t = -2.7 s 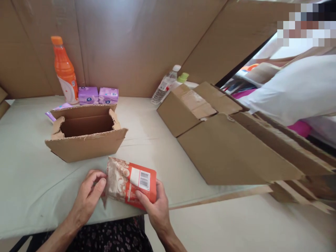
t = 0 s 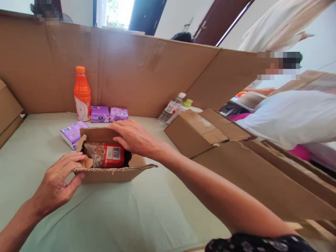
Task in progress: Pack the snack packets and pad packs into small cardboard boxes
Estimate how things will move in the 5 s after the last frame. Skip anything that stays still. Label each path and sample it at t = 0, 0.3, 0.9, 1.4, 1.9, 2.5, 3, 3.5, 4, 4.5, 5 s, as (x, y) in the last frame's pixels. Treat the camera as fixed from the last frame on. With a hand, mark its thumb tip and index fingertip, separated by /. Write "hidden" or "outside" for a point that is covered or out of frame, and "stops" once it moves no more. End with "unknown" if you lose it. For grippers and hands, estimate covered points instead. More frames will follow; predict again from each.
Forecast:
small cardboard box: (109, 160) (109, 161) (111, 160) (109, 159) (155, 145) (179, 134) (172, 137) stops
purple pad pack: (74, 134) (74, 134) (74, 134) (74, 134) (74, 134) (74, 134) (80, 136) (94, 151) (96, 152) (111, 156) (140, 172)
small cardboard box: (8, 104) (8, 104) (8, 104) (8, 104) (8, 104) (8, 104) (8, 104) (8, 104) outside (41, 135) (99, 150)
left hand: (81, 172)/(85, 173) (84, 169)/(87, 163) (84, 160)/(89, 149) (76, 169)/(89, 156) (130, 129)/(138, 131) (168, 125)/(170, 118) (84, 143)/(79, 129) (86, 160)/(82, 144) outside (31, 164)/(40, 163) (62, 179)/(74, 176)
right hand: (117, 139)/(109, 131) (117, 135)/(110, 134) (128, 156)/(121, 149) (135, 168)/(127, 150) (179, 158)/(176, 148) (189, 147)/(194, 138) (151, 164)/(148, 160) (110, 160)/(109, 143) (100, 161)/(102, 143) (115, 167)/(116, 147) (139, 169)/(135, 155)

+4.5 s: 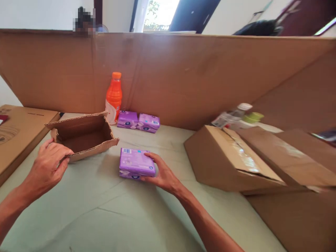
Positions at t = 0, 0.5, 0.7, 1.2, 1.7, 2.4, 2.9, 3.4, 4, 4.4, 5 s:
purple pad pack: (137, 164) (170, 191) (175, 215) (196, 134) (111, 162) (112, 156) (111, 160) (116, 158) stops
small cardboard box: (83, 137) (121, 160) (120, 157) (115, 159) (117, 162) (119, 160) (119, 160) (117, 162) (117, 163) (114, 158) outside
left hand: (67, 158)/(74, 159) (93, 179)/(103, 180) (93, 176)/(103, 177) (92, 177)/(105, 180) (92, 178)/(104, 183) (92, 173)/(104, 177) (92, 171)/(104, 176) (89, 171)/(82, 144) (89, 161)/(97, 152) (82, 162)/(92, 149) (201, 209)/(223, 208)
right hand: (141, 177)/(143, 155) (170, 187)/(165, 169) (175, 216)/(175, 202) (184, 165)/(179, 129) (120, 169)/(114, 155) (121, 163)/(114, 151) (118, 164)/(112, 154) (145, 166)/(145, 144) (134, 170)/(130, 146) (134, 168)/(130, 146) outside

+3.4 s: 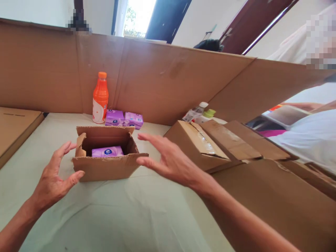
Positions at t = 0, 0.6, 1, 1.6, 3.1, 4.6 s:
small cardboard box: (108, 156) (108, 157) (105, 153) (237, 219) (265, 201) (265, 201)
left hand: (81, 167)/(72, 141) (79, 159)/(87, 148) (72, 160)/(82, 146) (180, 187)/(195, 183) (127, 196)/(130, 188) (126, 193)/(129, 186)
right hand: (134, 157)/(132, 137) (124, 162)/(118, 141) (124, 161)/(118, 141) outside/(275, 229) outside/(192, 243) (178, 239)/(171, 232)

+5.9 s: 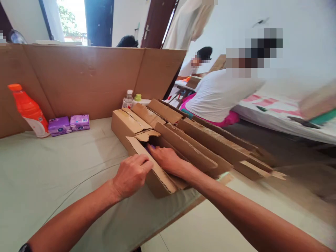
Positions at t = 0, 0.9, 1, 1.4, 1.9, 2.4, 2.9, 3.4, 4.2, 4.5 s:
orange and beige snack pouch: hidden hidden hidden hidden hidden (131, 118) (128, 125) (127, 123) (75, 112) (79, 133)
small cardboard box: (129, 126) (129, 126) (129, 126) (129, 126) (127, 127) (124, 125) (123, 126) (123, 125) (129, 117) (129, 117)
purple pad pack: (152, 148) (56, 151) (46, 152) (44, 147) (48, 143) (48, 143) (48, 143) (48, 143) hidden hidden
right hand: (153, 155)/(149, 148) (144, 120)/(141, 124) (143, 122)/(139, 125) (139, 122)/(140, 124) (141, 115)/(139, 112) (142, 116)/(142, 119) (127, 121)/(129, 118) (124, 111)/(124, 114) (131, 74)/(126, 67) (161, 115)/(154, 117)

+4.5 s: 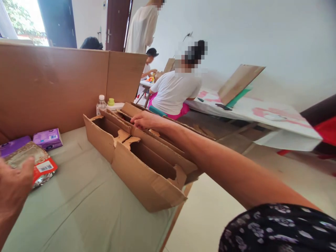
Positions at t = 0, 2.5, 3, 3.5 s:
red-edged snack packet: hidden (189, 120) (72, 175) (72, 175)
taped cardboard box: (126, 120) (140, 115) stops
left hand: (37, 157)/(8, 138) (160, 134)/(155, 116) unknown
right hand: (136, 124)/(130, 127) (194, 118)/(195, 125) (185, 118)/(184, 121) (171, 132)/(169, 133)

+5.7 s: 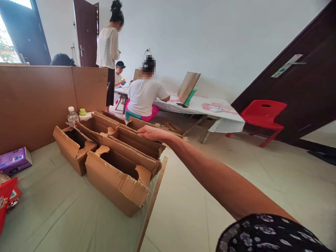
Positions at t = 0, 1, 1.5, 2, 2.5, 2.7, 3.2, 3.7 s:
white and red rice cracker packet: hidden hidden (112, 119) (84, 122) outside outside stops
taped cardboard box: (96, 128) (91, 128) (92, 130) (82, 140) (62, 160) stops

